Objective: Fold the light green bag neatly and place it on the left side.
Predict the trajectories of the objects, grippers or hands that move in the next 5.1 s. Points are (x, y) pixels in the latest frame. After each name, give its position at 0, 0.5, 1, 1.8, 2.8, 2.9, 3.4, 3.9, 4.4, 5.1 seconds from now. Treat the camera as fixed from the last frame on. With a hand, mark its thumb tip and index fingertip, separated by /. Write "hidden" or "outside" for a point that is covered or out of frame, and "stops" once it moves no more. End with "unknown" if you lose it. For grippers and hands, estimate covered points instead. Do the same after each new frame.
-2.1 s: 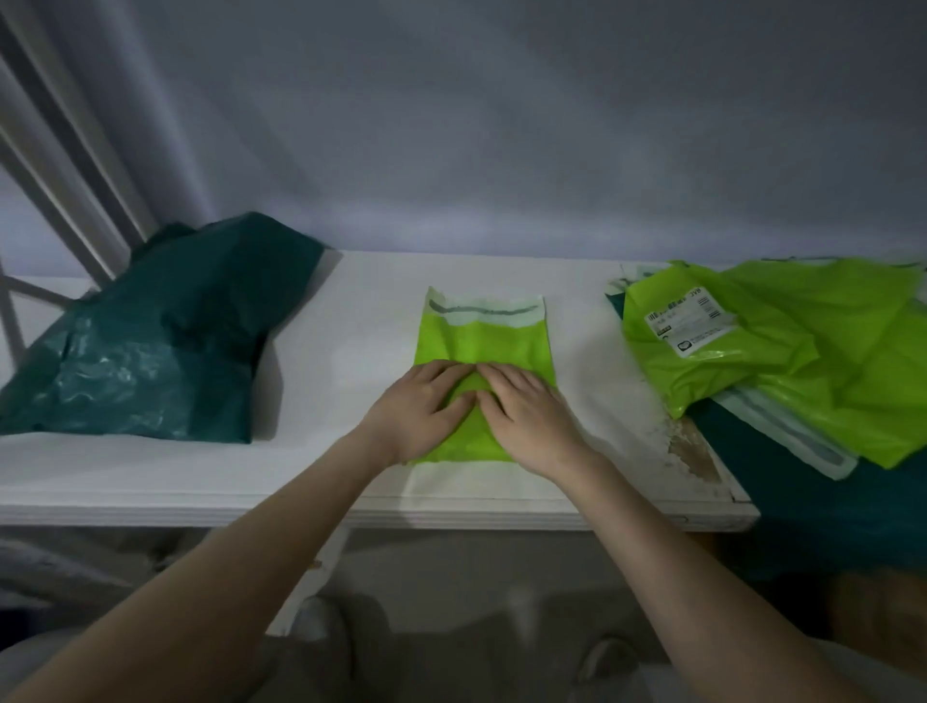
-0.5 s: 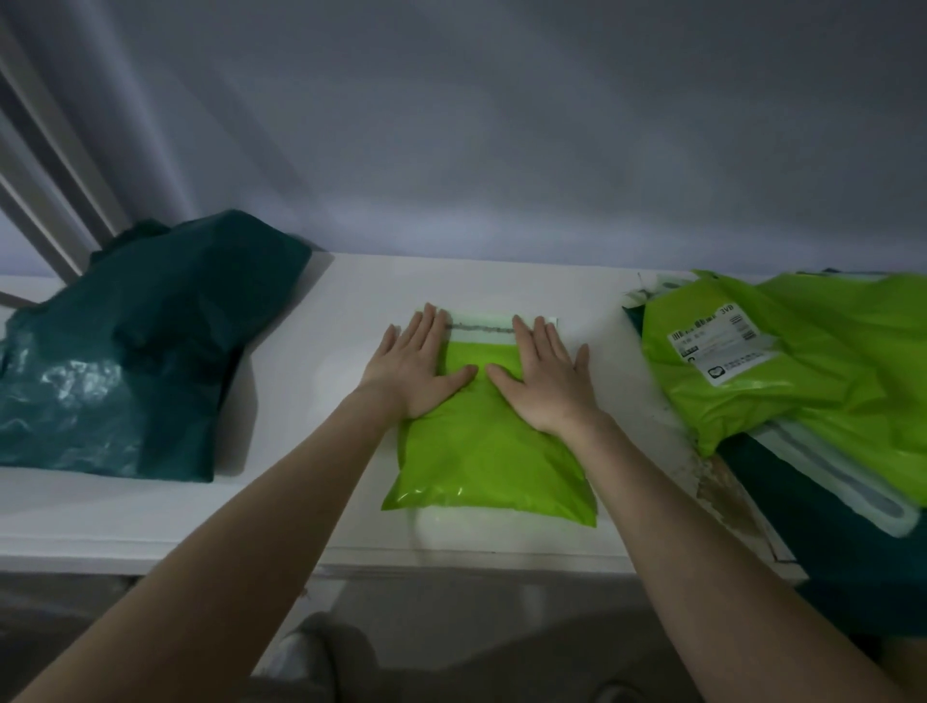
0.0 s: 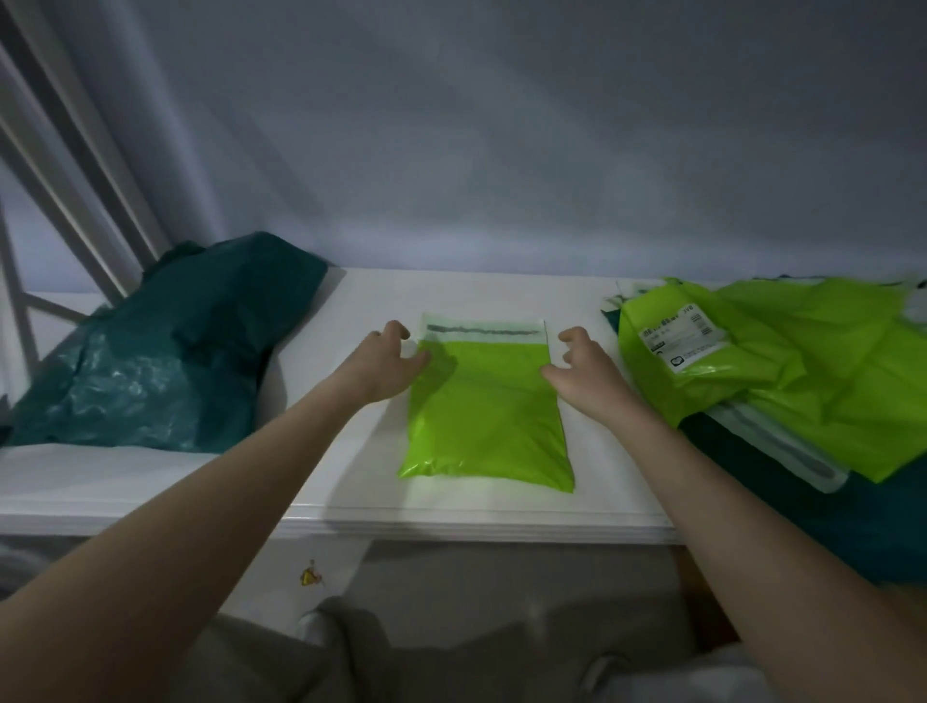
plain light green mailer bag: (485, 403) (480, 406) (488, 392) (497, 385) (494, 409) (498, 412) (501, 409) (504, 408) (508, 412) (509, 415)
left hand: (429, 347)/(405, 331) (429, 369)/(421, 361) (430, 366)/(430, 356) (430, 341)/(430, 374) (429, 356)/(449, 352) (442, 353)/(448, 353) (449, 359)/(446, 346) (442, 360)/(436, 389) (441, 360)/(419, 394) (461, 387)/(429, 384)
right hand: (540, 367)/(556, 337) (529, 390)/(558, 361) (537, 380)/(561, 349) (566, 347)/(553, 364) (550, 380)/(544, 361) (551, 382)/(540, 361) (555, 378)/(563, 363) (555, 375)/(553, 403) (566, 374)/(582, 408) (559, 401)/(575, 409)

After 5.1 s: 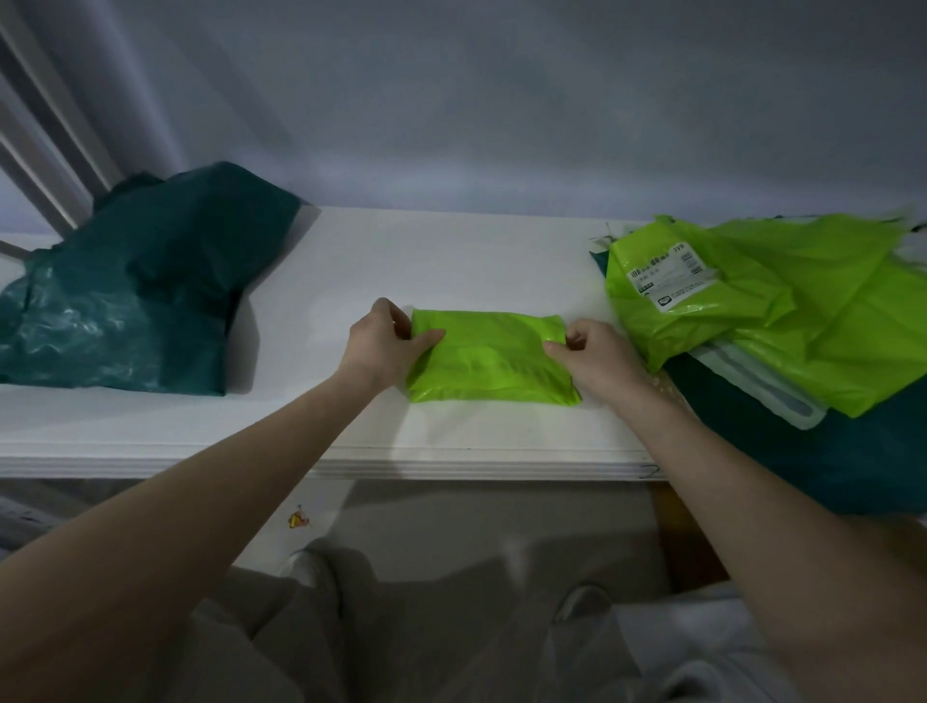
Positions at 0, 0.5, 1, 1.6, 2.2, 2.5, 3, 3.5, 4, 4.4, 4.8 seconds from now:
plain light green mailer bag: (491, 357) (487, 358) (480, 350) (487, 358) (483, 361) (484, 347) (495, 336) (499, 337) (502, 334) stops
left hand: (442, 327)/(408, 325) (430, 295)/(432, 316) (412, 276)/(415, 301) (410, 276)/(399, 281) (456, 329)/(450, 315) (460, 330)/(459, 296) (394, 348)/(421, 320) (434, 390)/(442, 331) (442, 383)/(430, 359) (461, 370)/(436, 364) (511, 382)/(503, 342)
right hand: (542, 342)/(559, 351) (545, 354)/(538, 341) (551, 294)/(551, 310) (554, 294)/(559, 329) (469, 347)/(474, 310) (473, 334)/(476, 301) (453, 364)/(456, 344) (454, 390)/(452, 345) (488, 385)/(484, 349) (529, 391)/(520, 352) (533, 396)/(531, 351)

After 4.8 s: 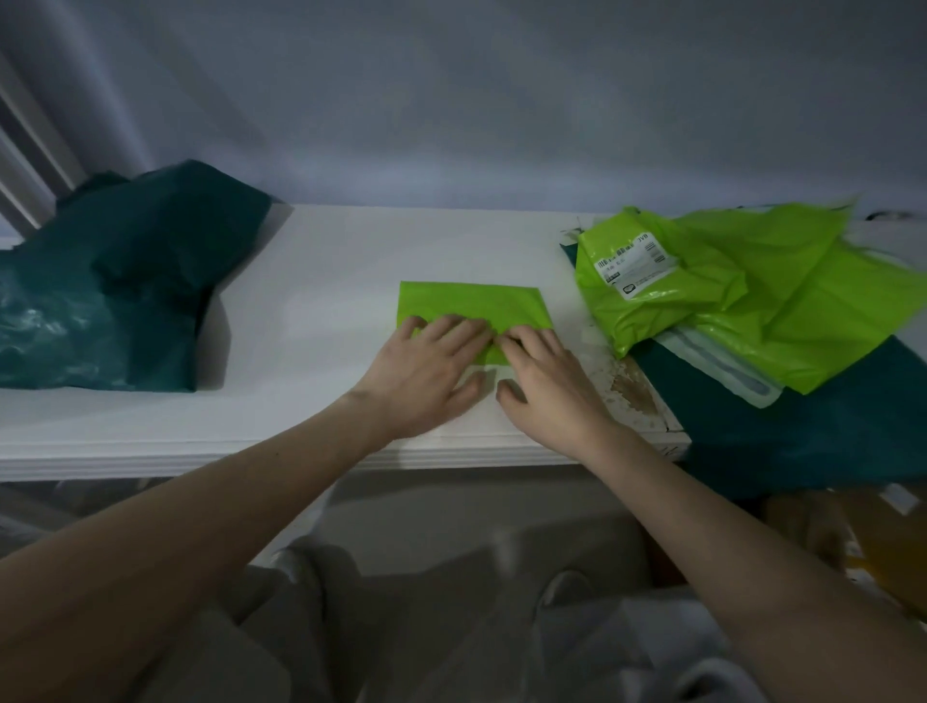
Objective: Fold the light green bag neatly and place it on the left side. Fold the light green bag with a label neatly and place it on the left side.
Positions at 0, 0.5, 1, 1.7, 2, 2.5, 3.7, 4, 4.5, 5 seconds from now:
plain light green mailer bag: (474, 319) (476, 320) (462, 320) (415, 317) (349, 302) (282, 280) (272, 286) stops
light green mailer bag with white label: (649, 277) (649, 277) (649, 277) (649, 277) (649, 277) (649, 277) (649, 277) (634, 277) (633, 277) (632, 261)
left hand: (480, 371)/(473, 333) (497, 374)/(485, 340) (493, 372)/(477, 346) (420, 335)/(391, 330) (350, 317)/(336, 293) (271, 301)/(254, 277) (495, 240)/(476, 194) (583, 269)/(564, 229) (603, 301)/(587, 274) (567, 280)/(552, 255)
right hand: (503, 384)/(501, 341) (520, 372)/(513, 335) (534, 378)/(529, 355) (440, 327)/(439, 286) (357, 328)/(361, 293) (290, 315)/(299, 277) (536, 232)/(547, 193) (680, 251)/(697, 226) (695, 257)/(712, 251) (713, 240)/(704, 238)

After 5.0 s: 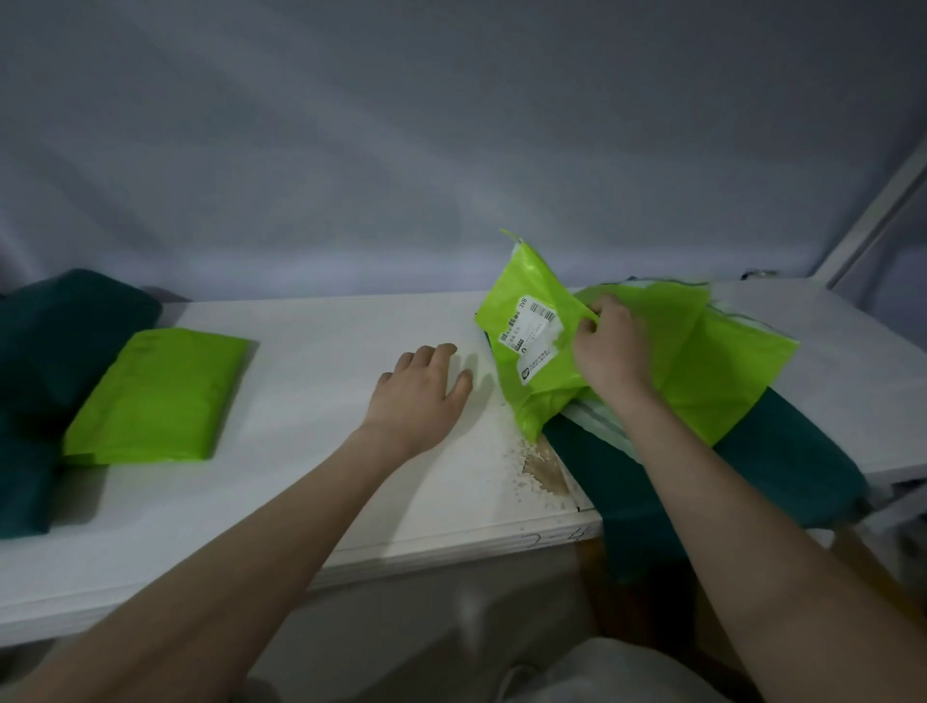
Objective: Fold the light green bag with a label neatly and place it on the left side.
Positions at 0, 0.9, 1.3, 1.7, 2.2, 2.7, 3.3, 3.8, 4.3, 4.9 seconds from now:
light green mailer bag with white label: (535, 338) (405, 294) (402, 289) (399, 299) (398, 310) (398, 331) (387, 418) (382, 435) stops
left hand: (464, 369)/(452, 344) (327, 334)/(360, 355) (322, 332)/(344, 338) (316, 326)/(331, 339) (318, 333)/(320, 357) (312, 349)/(310, 366) (308, 415)/(301, 426) (298, 364)/(289, 395) (302, 358)/(301, 369) (289, 352)/(280, 355)
right hand: (592, 322)/(586, 319) (470, 319)/(466, 313) (463, 340)/(457, 332) (456, 345)/(453, 338) (455, 338)/(455, 359) (456, 335)/(457, 362) (447, 407)/(453, 436) (432, 377)/(436, 394) (433, 353)/(439, 368) (433, 340)/(445, 358)

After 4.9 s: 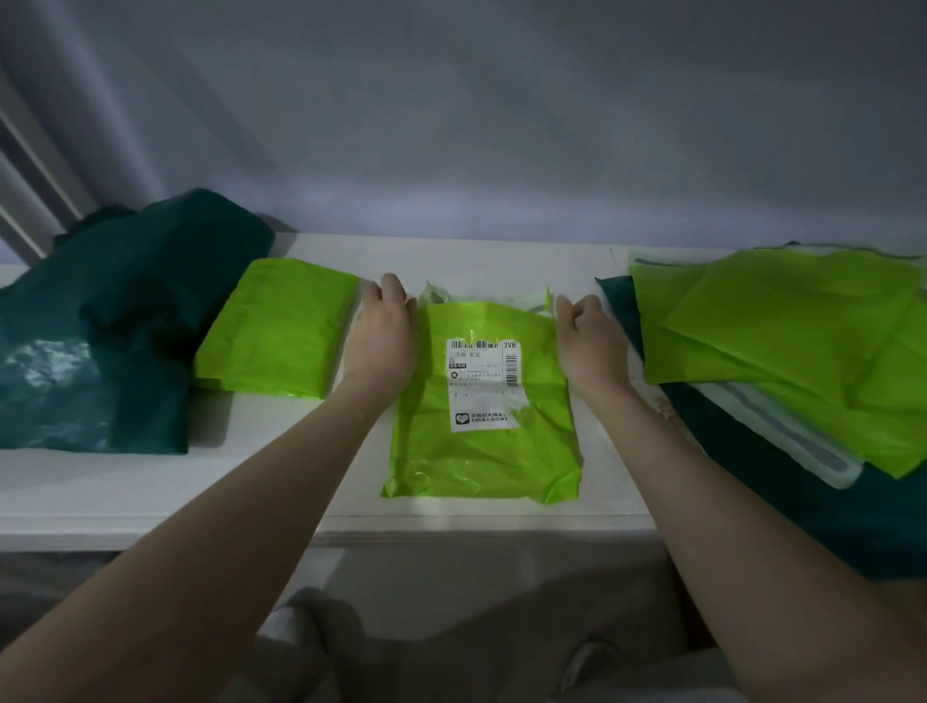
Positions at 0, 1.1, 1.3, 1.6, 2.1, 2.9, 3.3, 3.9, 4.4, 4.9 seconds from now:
left hand: (406, 295)/(394, 298) (446, 342)/(429, 297) (445, 318)/(432, 276) (443, 329)/(449, 304) (470, 403)/(464, 391) (408, 435)/(400, 404) (411, 409)/(399, 390) (408, 353)/(418, 341) (455, 377)/(450, 338) (408, 355)/(390, 324)
right hand: (562, 297)/(569, 318) (523, 344)/(538, 306) (532, 317)/(545, 298) (529, 335)/(530, 318) (500, 409)/(498, 373) (553, 434)/(552, 389) (549, 441)/(549, 395) (549, 368)/(547, 353) (490, 376)/(484, 342) (544, 366)/(551, 327)

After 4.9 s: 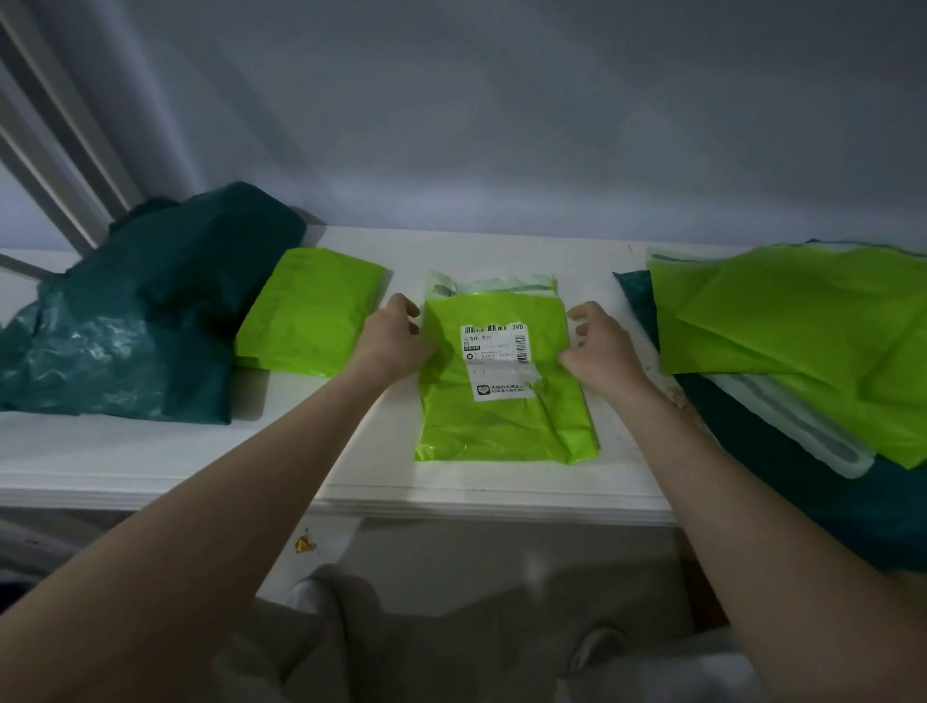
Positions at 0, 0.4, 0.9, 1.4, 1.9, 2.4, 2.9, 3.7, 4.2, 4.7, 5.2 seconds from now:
light green mailer bag with white label: (500, 370) (503, 359) (503, 340) (506, 379) (508, 379) (505, 382) (504, 382) (502, 385) stops
left hand: (431, 341)/(414, 312) (432, 335)/(435, 325) (432, 313)/(445, 319) (449, 332)/(451, 321) (448, 339)/(424, 342) (440, 335)/(428, 373) (441, 338)/(409, 339) (420, 328)/(416, 323) (488, 364)/(486, 354) (485, 358)/(494, 339) (484, 360)/(494, 334)
right hand: (561, 355)/(568, 318) (568, 355)/(566, 350) (581, 321)/(564, 329) (569, 337)/(564, 338) (570, 360)/(574, 336) (572, 348)/(581, 376) (576, 357)/(588, 369) (568, 361)/(570, 364) (506, 358)/(506, 362) (501, 353)/(498, 354) (501, 354)/(506, 352)

